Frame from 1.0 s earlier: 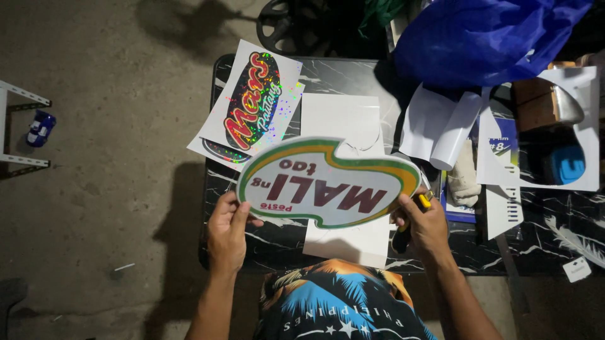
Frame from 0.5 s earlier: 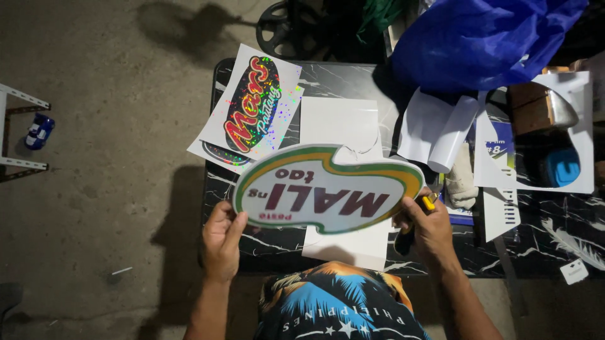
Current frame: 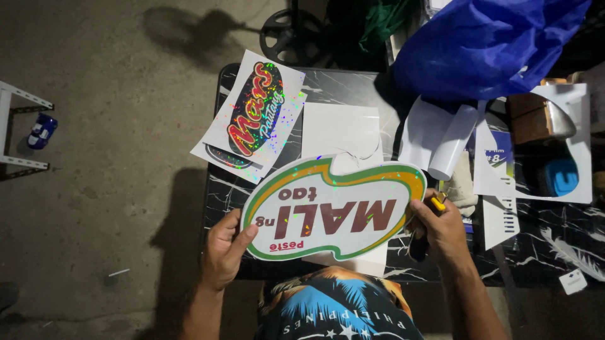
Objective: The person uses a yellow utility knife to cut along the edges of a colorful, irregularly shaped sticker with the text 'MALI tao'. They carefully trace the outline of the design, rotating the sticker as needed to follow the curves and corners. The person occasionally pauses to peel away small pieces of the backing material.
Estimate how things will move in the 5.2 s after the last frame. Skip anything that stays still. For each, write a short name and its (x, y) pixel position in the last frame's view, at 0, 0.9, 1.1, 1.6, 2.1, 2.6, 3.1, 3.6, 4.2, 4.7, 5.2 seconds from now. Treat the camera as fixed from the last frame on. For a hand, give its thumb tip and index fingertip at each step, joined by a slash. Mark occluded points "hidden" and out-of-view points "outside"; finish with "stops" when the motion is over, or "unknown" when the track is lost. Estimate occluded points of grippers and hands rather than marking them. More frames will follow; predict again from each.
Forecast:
green and yellow 'MALI ng tao' sticker: (333, 210) (271, 221) (280, 220) (281, 213) stops
yellow utility knife: (436, 204) (370, 193) (355, 159) (325, 142) (315, 139) (316, 140) (318, 142) (319, 145) (317, 143) (319, 145) (320, 147)
left hand: (255, 228)/(263, 220) (243, 154)/(244, 134) (256, 154)/(262, 135) (259, 148)/(266, 130) (265, 149)/(276, 133) (265, 148)/(276, 132) (261, 148)/(273, 133) (257, 147)/(268, 130) (260, 149)/(271, 132) stops
right hand: (416, 202)/(415, 202) (364, 200)/(367, 187) (352, 170)/(349, 149) (320, 153)/(306, 137) (320, 148)/(297, 132) (316, 150)/(299, 137) (320, 151)/(301, 139) (324, 155)/(304, 141) (317, 151)/(298, 139) (320, 154)/(302, 140) (323, 157)/(303, 142)

